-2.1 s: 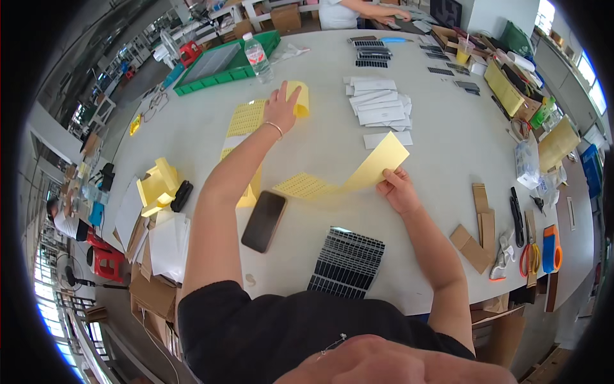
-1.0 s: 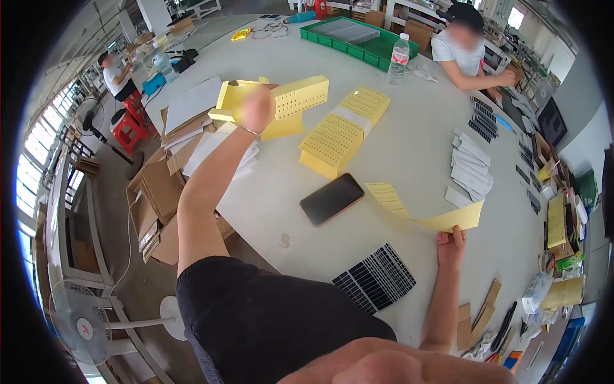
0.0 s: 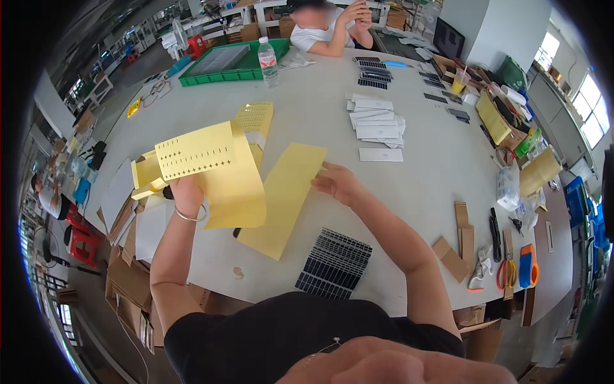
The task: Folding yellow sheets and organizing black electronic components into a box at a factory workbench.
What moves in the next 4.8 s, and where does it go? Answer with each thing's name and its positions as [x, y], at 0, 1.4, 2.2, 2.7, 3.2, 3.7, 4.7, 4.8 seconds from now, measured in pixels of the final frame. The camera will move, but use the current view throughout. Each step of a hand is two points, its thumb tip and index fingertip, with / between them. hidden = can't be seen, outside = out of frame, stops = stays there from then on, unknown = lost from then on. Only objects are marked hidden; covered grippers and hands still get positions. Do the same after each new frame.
curled yellow sticker sheet: [221, 173] [366, 226] [370, 225] [370, 225] [370, 224] [373, 224] [372, 223] [371, 219]
long flat yellow sticker sheet: [285, 199] [270, 193] stops
small white-backed solar panel: [381, 155] [381, 155] [377, 154] [373, 168] [396, 210] stops
small white-backed solar panel: hidden hidden hidden hidden hidden hidden [380, 141] [382, 156]
left hand: [188, 165]/[188, 151] [356, 184]/[354, 187] stops
right hand: [323, 168]/[318, 164] [369, 191]/[369, 185] [388, 152]/[388, 152] [383, 171]/[379, 164] [368, 186]/[367, 183] [378, 150]/[378, 149] [385, 154]/[387, 138] [387, 168]/[389, 152]

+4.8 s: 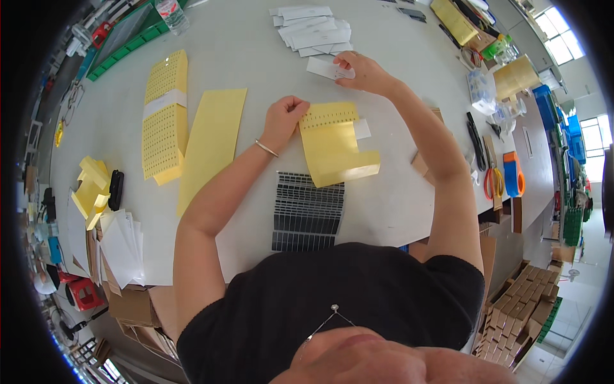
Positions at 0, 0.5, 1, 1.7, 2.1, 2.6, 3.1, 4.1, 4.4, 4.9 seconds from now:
curled yellow sticker sheet: [333, 144] [262, 92] [227, 107] stops
stack of black solar panels: [308, 212] [308, 212] [308, 212] [306, 211] [303, 203] [311, 224] [313, 196] [318, 209] [294, 209] [298, 211]
small white-backed solar panel: [362, 129] [328, 140] [340, 118] [295, 218] hidden hidden hidden hidden hidden hidden
small white-backed solar panel: [330, 69] [339, 127] [340, 111] [293, 209] hidden hidden hidden hidden hidden hidden
left hand: [307, 105]/[306, 110] [217, 70]/[219, 77] [294, 232]/[291, 219] [295, 253]/[296, 233] [294, 240]/[298, 224] [300, 229]/[306, 204] [305, 215]/[296, 179] [303, 207]/[312, 197] [285, 221]/[300, 204] [285, 223]/[298, 204]
right hand: [339, 82]/[338, 64] [353, 137]/[343, 120] [358, 121]/[351, 111] [317, 204]/[308, 193] [299, 179]/[310, 163] [308, 213]/[307, 205] [334, 178]/[319, 167] [332, 206]/[330, 180] [309, 209]/[307, 172] [312, 214]/[304, 180]

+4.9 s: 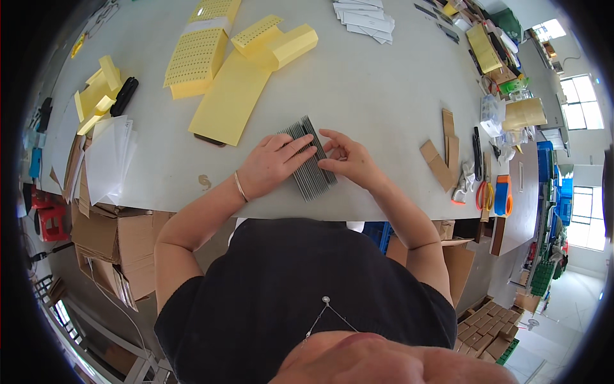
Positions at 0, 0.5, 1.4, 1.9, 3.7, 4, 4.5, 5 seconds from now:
stack of black solar panels: [308, 158] [310, 156] [311, 155] [311, 155] [332, 165] [335, 167] [338, 163] [341, 167]
left hand: [293, 165]/[312, 149] [291, 165]/[303, 153] [288, 165]/[301, 155] [289, 167]/[298, 155] [319, 175]/[332, 144] [323, 177]/[334, 148] [324, 175]/[336, 146] [328, 177]/[338, 146]

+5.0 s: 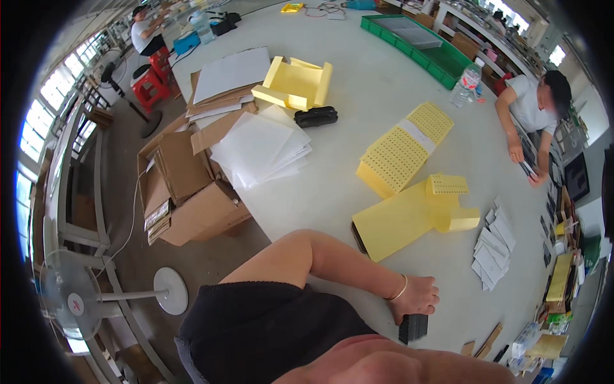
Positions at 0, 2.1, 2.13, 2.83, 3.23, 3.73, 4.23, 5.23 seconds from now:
stack of black solar panels: [413, 324] [415, 314] [415, 314] [413, 321] [411, 323] [391, 346] outside outside
left hand: [398, 322]/[424, 308] [396, 320]/[426, 304] [398, 322]/[427, 304] [391, 322]/[434, 299] [387, 313]/[432, 296] [380, 334]/[415, 331] [393, 383]/[431, 370] [409, 360]/[430, 362]

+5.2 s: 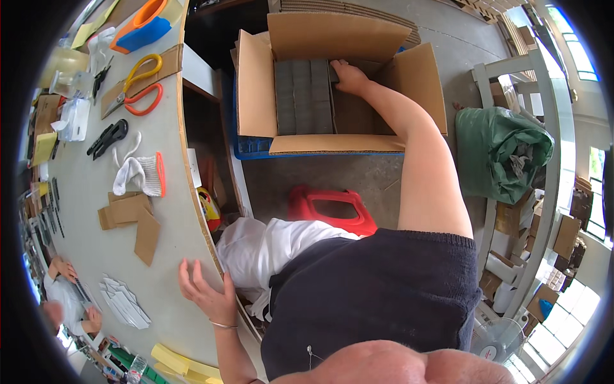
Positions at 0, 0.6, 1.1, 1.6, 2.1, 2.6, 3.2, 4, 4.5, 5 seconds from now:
curled yellow sticker sheet: [170, 362] [170, 362] [170, 362] [170, 362] [170, 362] [170, 362] [169, 337] [196, 350] [203, 297] [204, 278]
pile of white-backed panels: [125, 301] [125, 301] [125, 301] [125, 301] [125, 301] [125, 301] [127, 283] [135, 292] [149, 312] [149, 312]
brown cardboard strips: [132, 221] [132, 221] [132, 221] [132, 221] [121, 241] [123, 267] [128, 299] stops
left hand: [224, 274]/[197, 262] [225, 276]/[197, 264] [230, 275]/[201, 263] [239, 249]/[212, 238] [234, 317]/[215, 314] [199, 375]/[194, 379] [181, 351]/[174, 353] [189, 380]/[187, 374] [191, 327]/[189, 319] [193, 322]/[190, 315]
right hand: [338, 84]/[333, 66] [340, 84]/[346, 61] [330, 80]/[336, 63] [343, 27]/[346, 17] [158, 215]/[144, 214] [105, 287]/[99, 284] [114, 292]/[108, 281] [124, 295]/[117, 281] [118, 306]/[113, 303] [173, 286]/[172, 281]

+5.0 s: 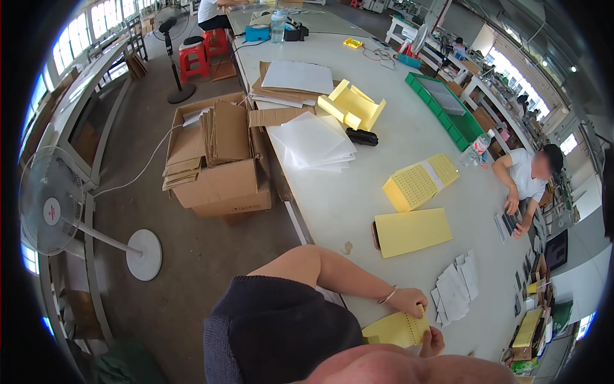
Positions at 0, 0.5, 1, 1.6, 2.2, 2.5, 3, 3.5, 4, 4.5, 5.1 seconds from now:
curled yellow sticker sheet: [397, 329] [395, 331] [408, 322] [396, 325] [390, 331] [389, 337] [384, 339] [388, 343] [393, 342] [395, 342] [398, 344]
small white-backed solar panel: hidden hidden hidden hidden hidden hidden hidden hidden hidden [460, 301] [463, 322]
left hand: [419, 318]/[419, 314] [421, 321]/[413, 318] [418, 322]/[412, 319] [416, 321]/[410, 319] [413, 320]/[409, 320] [413, 316]/[410, 317] [410, 314]/[406, 313] [410, 314]/[405, 315] [416, 309]/[409, 312] [421, 318]/[413, 318] [422, 315]/[413, 317]
right hand: [427, 331]/[426, 328] [421, 334]/[420, 332] [421, 335]/[422, 331] [418, 335]/[419, 330] [418, 336]/[416, 334] [418, 335]/[417, 333] [416, 334]/[417, 332] [416, 325]/[421, 322] [422, 317]/[423, 316] [447, 300]/[450, 298] [451, 329]/[462, 329]

